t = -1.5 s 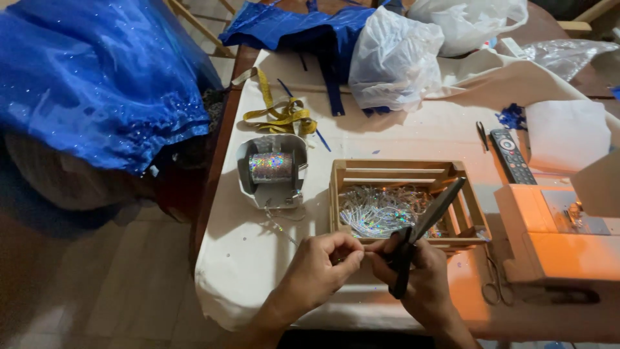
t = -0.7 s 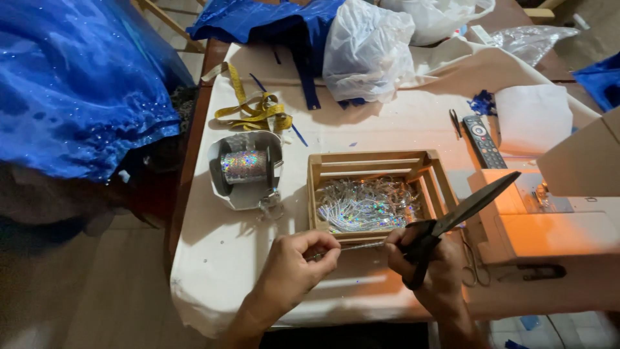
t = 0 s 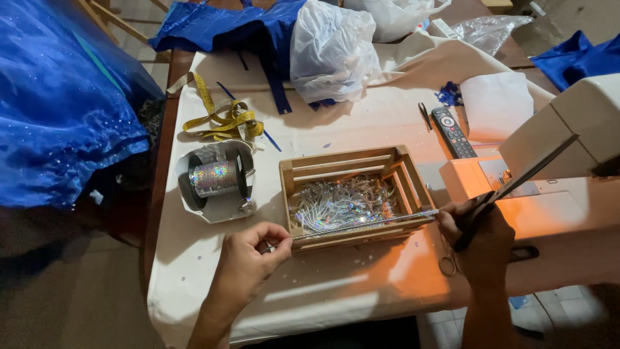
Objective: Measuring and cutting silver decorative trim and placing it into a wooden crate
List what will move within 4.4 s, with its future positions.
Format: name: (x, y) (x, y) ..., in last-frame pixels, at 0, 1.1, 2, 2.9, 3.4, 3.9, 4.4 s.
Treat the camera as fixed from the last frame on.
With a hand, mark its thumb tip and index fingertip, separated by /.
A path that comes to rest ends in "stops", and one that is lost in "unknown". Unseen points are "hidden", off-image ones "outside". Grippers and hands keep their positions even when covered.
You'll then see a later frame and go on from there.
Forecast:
large black-handled scissors: (492, 199) (346, 302) (320, 271) (348, 238) (396, 258) (383, 270) (373, 279)
strand of silver sequin trim: (358, 227) (305, 232) (302, 234) (307, 261) (295, 299) (291, 282) (288, 269)
left hand: (289, 244)/(290, 242) (300, 228)/(297, 229) (302, 234)/(300, 235) (305, 266)/(306, 269) (229, 232)/(230, 225) (230, 242)/(229, 231) (235, 209)/(242, 213)
right hand: (443, 215)/(460, 215) (366, 340)/(346, 326) (320, 304)/(317, 302) (314, 265)/(320, 263) (366, 322)/(379, 294) unknown

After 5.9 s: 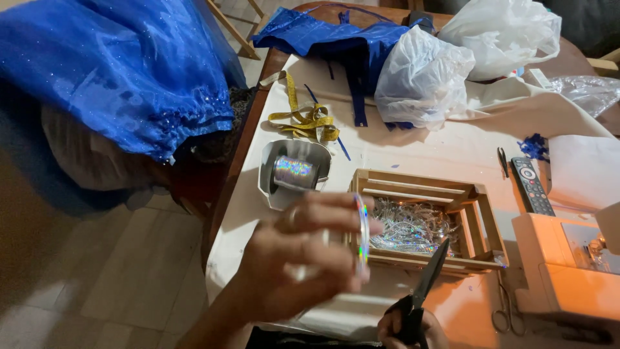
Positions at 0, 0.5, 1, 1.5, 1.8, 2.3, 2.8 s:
strand of silver sequin trim: (362, 238) (299, 266) (308, 267) (304, 265) (287, 254) (276, 277) (275, 289)
left hand: (355, 271)/(349, 263) (303, 219)/(294, 224) (321, 204)/(311, 210) (307, 208)/(305, 215) (328, 159)/(333, 158) (315, 204)/(299, 221) (307, 200)/(306, 209)
right hand: (387, 335)/(400, 333) (384, 339)/(399, 334) (382, 338)/(398, 333) (381, 339)/(396, 333) (391, 336)/(396, 333) (395, 337)/(397, 332) (407, 336)/(396, 333)

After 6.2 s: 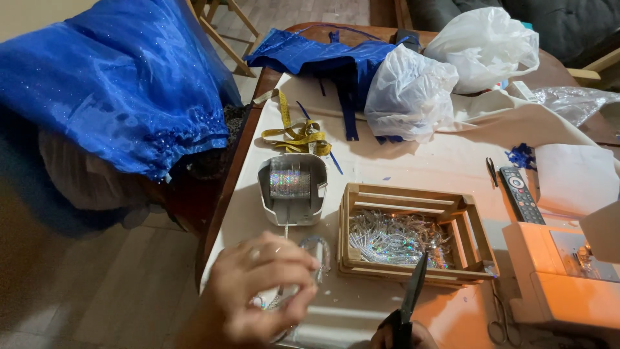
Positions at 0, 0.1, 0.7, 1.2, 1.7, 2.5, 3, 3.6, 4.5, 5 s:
strand of silver sequin trim: (305, 281) (291, 305) (296, 286) (304, 298) (300, 294) (310, 301) (313, 302) (314, 302) (317, 317) (309, 303)
spool of silver sequin trim: (290, 183) (290, 184) (292, 190) (294, 185) (294, 185) (294, 185) (294, 196) (297, 190) (289, 188) (296, 197)
left hand: (315, 283)/(307, 286) (304, 267)/(295, 264) (305, 207)/(307, 205) (299, 280)/(295, 263) (301, 223)/(298, 239) (293, 254)/(283, 258) (291, 207)/(295, 209) (296, 251)/(284, 255) (336, 276)/(339, 256) (303, 235)/(294, 261)

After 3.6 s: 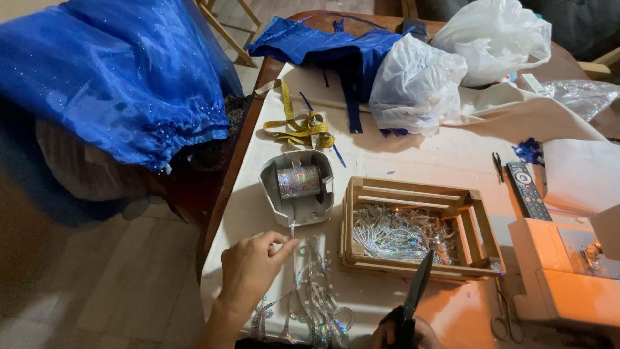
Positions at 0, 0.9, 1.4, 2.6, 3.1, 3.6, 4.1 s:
strand of silver sequin trim: (315, 296) (319, 312) (310, 296) (313, 317) (310, 296) stops
left hand: (297, 244)/(285, 248) (343, 274)/(347, 253) (304, 228)/(295, 254) (346, 261)/(341, 260) (299, 226)/(295, 236) (295, 125)/(302, 131) (302, 229)/(295, 233)
right hand: (405, 346)/(395, 342) (388, 348)/(392, 341) (391, 348)/(392, 343) (400, 330)/(394, 337) outside/(389, 343) outside/(393, 342) (390, 332)/(392, 336)

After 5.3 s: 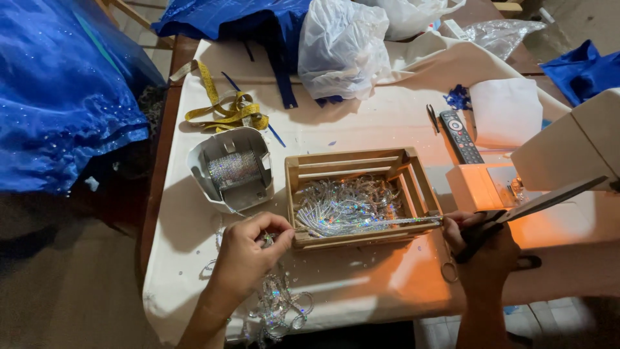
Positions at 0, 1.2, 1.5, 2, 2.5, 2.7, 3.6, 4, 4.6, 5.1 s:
large black-handled scissors: (504, 217) (344, 288) (336, 273) (372, 244) (388, 249) (421, 238) (497, 215) (444, 266) (326, 286) (325, 272)
strand of silver sequin trim: (278, 291) (275, 307) (275, 305) (267, 316) (245, 269) (246, 266) (270, 302) (269, 308) stops
left hand: (290, 236)/(292, 236) (318, 232)/(318, 236) (318, 235)/(320, 237) (324, 250)/(324, 249) (331, 262)/(335, 265) (329, 263)/(330, 270) (292, 237)/(292, 239) (296, 236)/(296, 237) (304, 248)/(304, 249) (307, 245)/(307, 245)
right hand: (449, 221)/(463, 228) (355, 332)/(340, 323) (335, 317)/(334, 301) (338, 291)/(343, 271) (345, 263)/(352, 265) (369, 252)/(387, 250) (449, 219)/(464, 222) (414, 313)/(419, 283) (324, 335)/(321, 312) (321, 310)/(323, 297)

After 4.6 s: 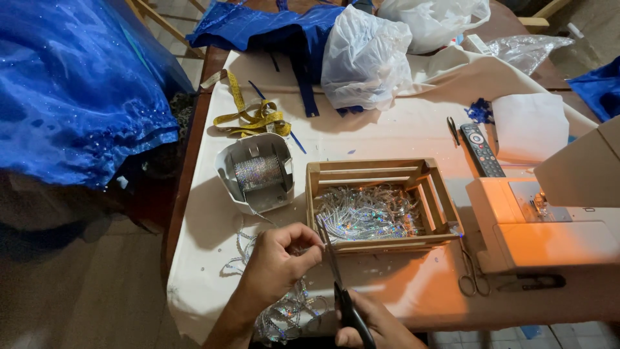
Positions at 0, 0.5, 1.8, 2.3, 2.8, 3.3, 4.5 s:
large black-handled scissors: (341, 291) (340, 278) (525, 226) (516, 230) (350, 310) (345, 287) (399, 268)
strand of silver sequin trim: (286, 310) (288, 310) (292, 301) (290, 303) (292, 307) (292, 309) (270, 258)
left hand: (321, 251)/(322, 252) (325, 248)/(325, 249) (309, 242)/(309, 243) (310, 241)/(309, 243) (320, 241)/(317, 244) (329, 248)/(328, 247) (349, 267)/(352, 273)
right hand: (338, 338)/(335, 316) (335, 314)/(337, 302) (464, 234)/(485, 235) (459, 241)/(482, 241) (354, 319)/(354, 336) (346, 335)/(343, 317) (355, 269)/(369, 276)

